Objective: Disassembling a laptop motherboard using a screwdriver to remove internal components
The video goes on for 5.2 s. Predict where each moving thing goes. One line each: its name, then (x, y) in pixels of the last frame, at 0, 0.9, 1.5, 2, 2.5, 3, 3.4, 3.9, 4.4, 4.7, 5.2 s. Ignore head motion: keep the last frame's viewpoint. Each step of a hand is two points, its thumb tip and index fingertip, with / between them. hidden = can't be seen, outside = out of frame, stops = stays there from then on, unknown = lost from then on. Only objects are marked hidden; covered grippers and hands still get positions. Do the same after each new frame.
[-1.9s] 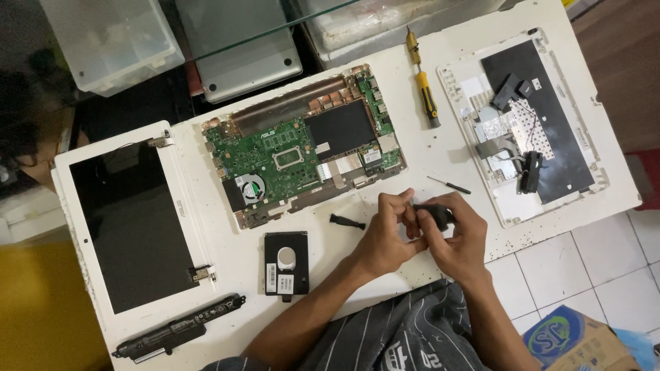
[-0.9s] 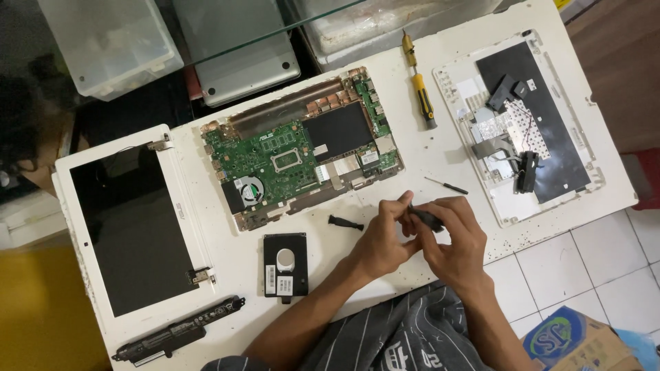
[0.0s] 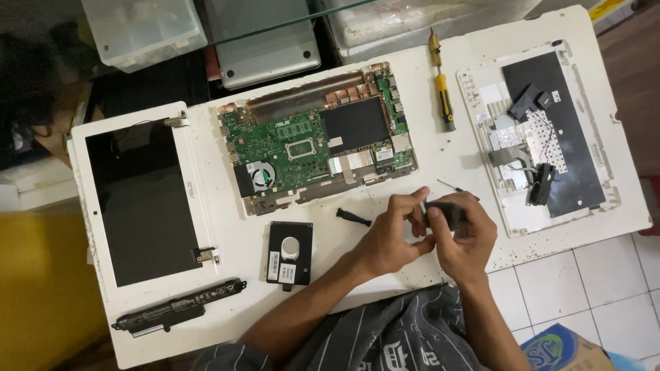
small dark gray pad: (445, 213) (403, 164) (385, 166) (375, 181) (387, 187) (386, 190) (383, 192) (370, 190) (373, 186) (372, 192) (377, 184)
thin silver metal bracket: (425, 208) (382, 186) (357, 187) (354, 169) (367, 179) (365, 181) (366, 180) (358, 177) (357, 174) (355, 180) (360, 196)
left hand: (436, 236)/(423, 194) (382, 211)/(379, 154) (353, 211)/(358, 154) (357, 202)/(348, 143) (363, 210)/(364, 153) (362, 213)/(361, 155) (361, 213)/(363, 154) (350, 209)/(353, 152) (353, 208)/(352, 149) (353, 214)/(354, 153) (359, 226)/(365, 165)
right hand: (433, 207)/(435, 206) (389, 164)/(389, 168) (370, 173)/(375, 169) (358, 186)/(365, 184) (371, 207)/(380, 199) (369, 211)/(376, 205) (371, 213)/(376, 206) (358, 205)/(356, 191) (363, 195)/(366, 194) (359, 199)/(364, 202) (365, 191)/(372, 202)

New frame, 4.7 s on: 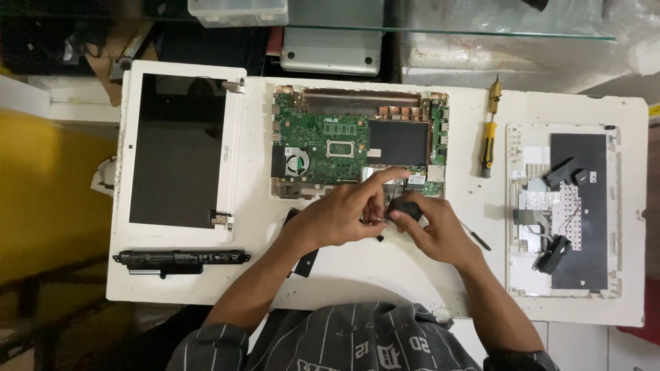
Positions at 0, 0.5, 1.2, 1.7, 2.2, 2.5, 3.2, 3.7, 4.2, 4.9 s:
small dark gray pad: (405, 210) (414, 204) (408, 218) (410, 217) (406, 220) (407, 218) (408, 214) (410, 226) (407, 229) (410, 214)
thin silver metal bracket: (395, 195) (393, 210) (394, 208) (394, 211) (392, 203) (392, 205) (392, 209) (393, 219) stops
left hand: (381, 225)/(404, 170) (382, 237)/(408, 184) (381, 239)/(406, 183) (381, 241)/(408, 187) (380, 234)/(404, 181) (381, 235)/(405, 179) (379, 240)/(407, 184) (379, 247)/(411, 195) stops
right hand: (391, 213)/(395, 218) (400, 208)/(403, 220) (393, 218)/(401, 234) (395, 218)/(401, 235) (386, 221)/(394, 232) (388, 218)/(398, 233) (393, 216)/(396, 232) (392, 225)/(405, 251) (390, 229)/(403, 255) (395, 214)/(397, 235)

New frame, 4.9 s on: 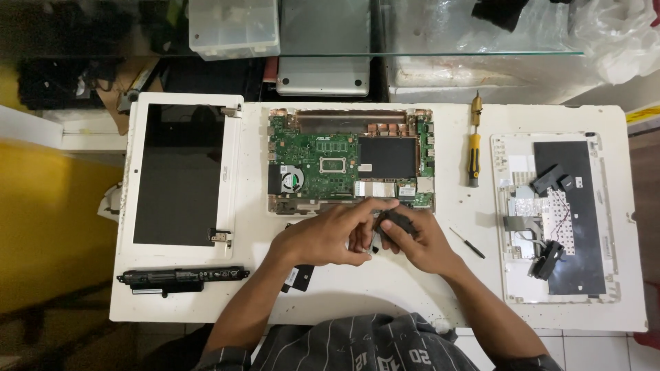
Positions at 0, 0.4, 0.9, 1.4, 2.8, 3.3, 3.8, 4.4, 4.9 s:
small dark gray pad: (395, 223) (409, 212) (415, 207) (420, 210) (391, 228) stops
thin silver metal bracket: (376, 227) (383, 223) (386, 226) (391, 212) (374, 220) (374, 224) (375, 221) stops
left hand: (367, 256)/(393, 207) (383, 248)/(402, 192) (388, 251)/(398, 195) (376, 225)/(383, 219) (386, 216)/(392, 198) (379, 207)/(383, 192) (380, 210)/(383, 193) (382, 210)/(382, 194) (376, 205)/(372, 189)
right hand: (381, 223)/(384, 243) (394, 210)/(389, 224) (407, 202)/(397, 217) (408, 202)/(402, 217) (376, 227)/(379, 239) (370, 237)/(374, 250) (370, 234)/(369, 252) (376, 231)/(365, 249) (379, 229)/(363, 243)

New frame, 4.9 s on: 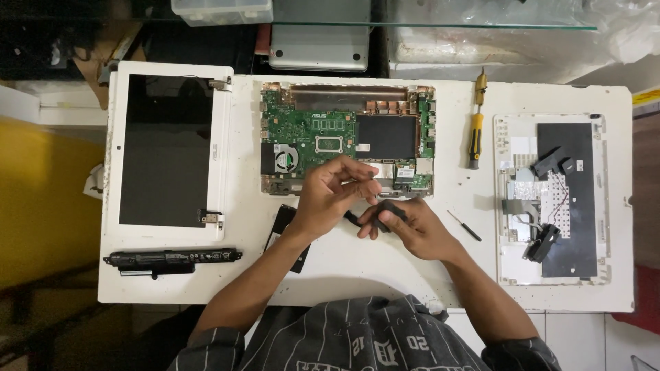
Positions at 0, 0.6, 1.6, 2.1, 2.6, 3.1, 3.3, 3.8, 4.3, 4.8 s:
small dark gray pad: (390, 213) (388, 217) (404, 201) (410, 199) (410, 207) (409, 212) (409, 210) (407, 212) (411, 206) (407, 211)
thin silver metal bracket: (375, 200) (372, 194) (393, 215) (396, 217) (399, 225) (397, 224) (399, 224) (396, 224) stops
left hand: (377, 187)/(373, 170) (372, 177)/(369, 162) (394, 198)/(392, 204) (405, 249)/(407, 174) (407, 270)/(415, 178) (401, 270)/(411, 186) (402, 272)/(412, 186) (401, 266)/(409, 183) (401, 268)/(410, 186) (400, 263)/(407, 180)
right hand: (379, 213)/(361, 227) (380, 213)/(361, 232) (393, 199)/(382, 225) (401, 188)/(398, 227) (407, 188)/(391, 232) (409, 199)/(404, 239) (408, 196)/(405, 236) (404, 201)/(405, 240) (413, 194)/(407, 232) (404, 200)/(404, 236)

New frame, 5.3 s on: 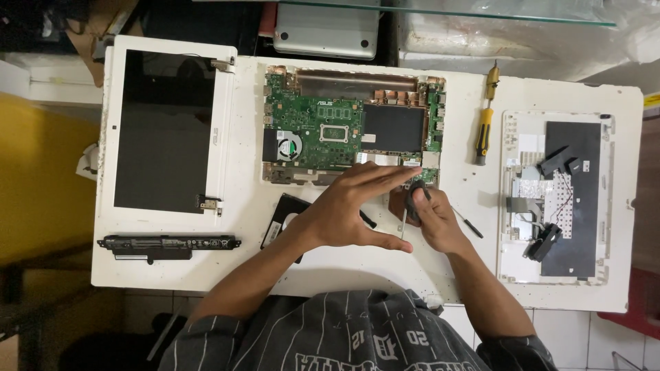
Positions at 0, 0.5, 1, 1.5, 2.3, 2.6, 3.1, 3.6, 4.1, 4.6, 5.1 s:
small dark gray pad: (416, 201) (409, 209) (412, 213) (409, 229) (409, 224) (406, 226) (405, 236) (405, 231) (409, 214) stops
thin silver metal bracket: (405, 210) (403, 204) (406, 207) (406, 210) (403, 217) (399, 227) stops
left hand: (408, 256)/(418, 171) (409, 248)/(414, 165) (408, 254)/(416, 171) (406, 256)/(418, 174) (404, 264)/(417, 180) (402, 277)/(408, 198) (401, 271)/(395, 200) (403, 269)/(396, 198) (406, 269)/(396, 197) stops
right hand: (415, 188)/(414, 226) (407, 196)/(410, 232) (403, 208)/(414, 237) (400, 230)/(415, 251) (399, 223)/(404, 247) (397, 226)/(399, 246) (394, 240)/(398, 258) (391, 232)/(399, 253) (396, 211)/(402, 241) stops

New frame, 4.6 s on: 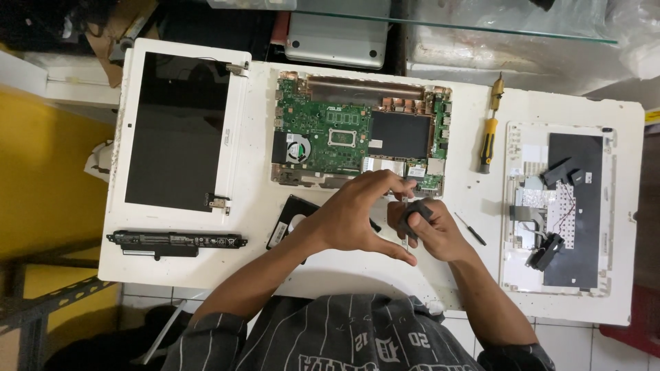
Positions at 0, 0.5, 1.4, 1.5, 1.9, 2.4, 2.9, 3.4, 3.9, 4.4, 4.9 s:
small dark gray pad: (416, 216) (415, 217) (411, 232) (414, 221) (416, 216) (413, 230) (410, 242) (417, 218) (408, 245) (408, 232) (407, 242)
right hand: (404, 212)/(408, 243) (405, 213)/(407, 242) (401, 231)/(409, 258) (404, 217)/(407, 249) (409, 209)/(408, 246) (403, 229)/(409, 256) (401, 245)/(409, 267) (408, 212)/(406, 246) (403, 250)/(404, 266) (402, 234)/(404, 256) (402, 249)/(403, 263)

